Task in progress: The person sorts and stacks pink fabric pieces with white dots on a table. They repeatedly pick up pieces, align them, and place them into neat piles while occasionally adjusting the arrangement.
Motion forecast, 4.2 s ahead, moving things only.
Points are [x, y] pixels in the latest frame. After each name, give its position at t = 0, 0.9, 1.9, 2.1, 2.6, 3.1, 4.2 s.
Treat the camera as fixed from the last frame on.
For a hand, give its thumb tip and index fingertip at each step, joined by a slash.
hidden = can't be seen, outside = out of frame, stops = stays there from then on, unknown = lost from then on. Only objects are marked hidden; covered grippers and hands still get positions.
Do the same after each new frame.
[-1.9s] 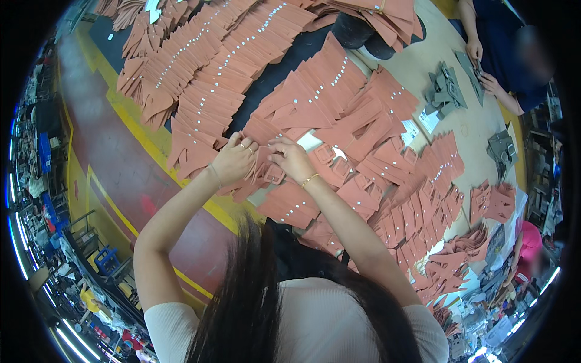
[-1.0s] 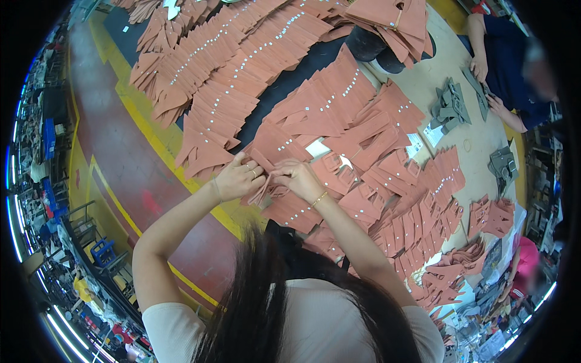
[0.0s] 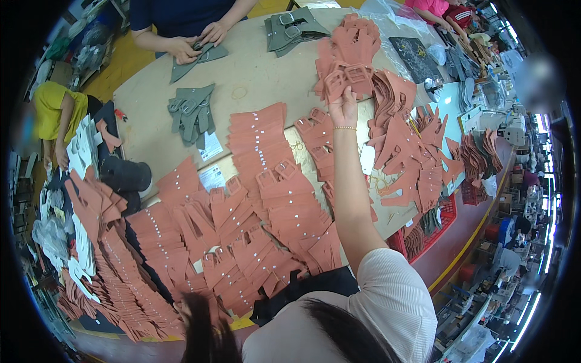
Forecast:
bundle of pink fabric pieces with buckles: [348, 82] [336, 85] stops
pink fabric pieces with buckles: [315, 127] [315, 127] [298, 173] [298, 177] [295, 184] [301, 188] [301, 191]
pink fabric pieces with buckles: hidden [217, 264] [217, 264] [217, 264] [218, 263] [220, 263] [269, 273]
left hand: [199, 299]/[193, 293] [199, 304]/[193, 297] [229, 269]/[224, 263] [228, 238]/[227, 240] [247, 262]/[240, 264] [245, 264]/[240, 263] [261, 283]/[258, 273]
right hand: [348, 86]/[347, 78] [330, 126]/[327, 123] [313, 180]/[313, 176] [313, 184]/[315, 179] [307, 193]/[310, 187] [315, 196]/[316, 190] [315, 199]/[315, 192]

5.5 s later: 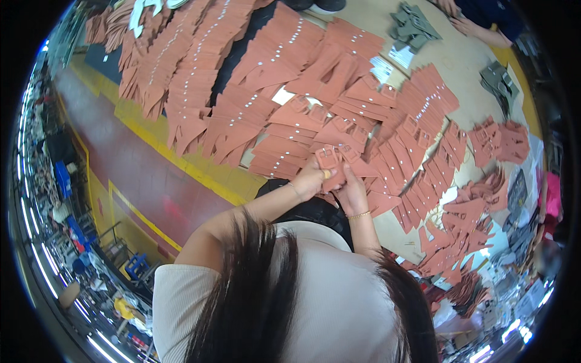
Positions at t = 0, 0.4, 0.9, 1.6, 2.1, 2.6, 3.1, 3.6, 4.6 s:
pink fabric pieces with buckles: [354, 163] [338, 156] [279, 144] [238, 122] [235, 128] [370, 69] [492, 148] [482, 144] [484, 145]
left hand: [335, 170]/[336, 155] [259, 159]/[259, 149] [237, 123]/[246, 109] [236, 138]/[243, 127] [235, 144]/[242, 135] [228, 130]/[233, 121] [225, 126]/[231, 113] [218, 132]/[225, 115] [226, 130]/[232, 112]
right hand: [347, 164]/[340, 163] [337, 160]/[339, 157] [297, 150]/[298, 144] [248, 119]/[254, 113] [247, 128]/[255, 124] [380, 81]/[388, 62] [478, 153]/[480, 152] [473, 149]/[466, 149] [409, 154]/[421, 157]

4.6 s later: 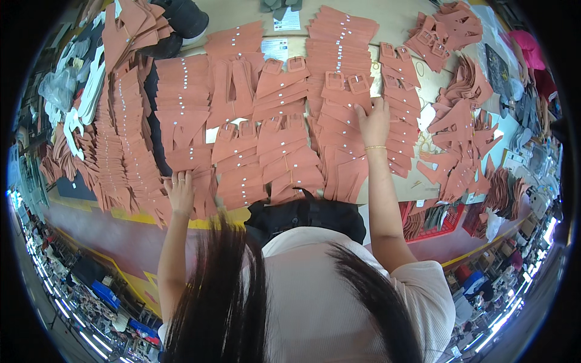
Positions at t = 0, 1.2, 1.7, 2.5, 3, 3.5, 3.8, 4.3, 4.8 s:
pink fabric pieces with buckles: [347, 92] [349, 93] [298, 110] [286, 137] [280, 153] [273, 166] [275, 165] [226, 211] [228, 201]
pink fabric pieces with buckles: [235, 140] [237, 135] [274, 144] [267, 154] [276, 171] hidden hidden hidden hidden
left hand: [193, 187]/[187, 171] [254, 118]/[245, 120] [261, 159]/[255, 160] [269, 156]/[272, 151] [287, 174]/[282, 158] [245, 163]/[261, 148] [253, 167]/[272, 157] [212, 209]/[224, 200] [215, 213]/[219, 207]
right hand: [357, 107]/[371, 101] [368, 98]/[369, 102] [327, 112]/[319, 104] [306, 146]/[308, 151] [291, 154]/[287, 148] [291, 169]/[288, 160] [286, 166]/[285, 158] [241, 201]/[231, 197] [242, 200]/[235, 194]

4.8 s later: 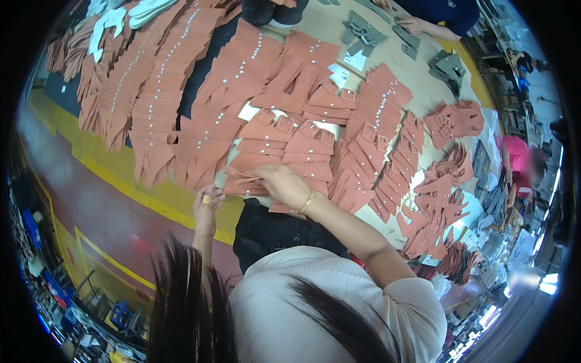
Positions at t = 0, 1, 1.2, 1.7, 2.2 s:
pink fabric pieces with buckles: [247, 177] [299, 143] [300, 141] [298, 130] [288, 97]
left hand: [208, 189]/[214, 186] [283, 62]/[295, 55] [285, 60]/[298, 58] [290, 58]/[298, 55] [298, 59]/[303, 52]
right hand: [260, 182]/[255, 175] [309, 145]/[311, 144] [309, 144]/[312, 143] [308, 131]/[308, 129] [298, 96]/[293, 93]

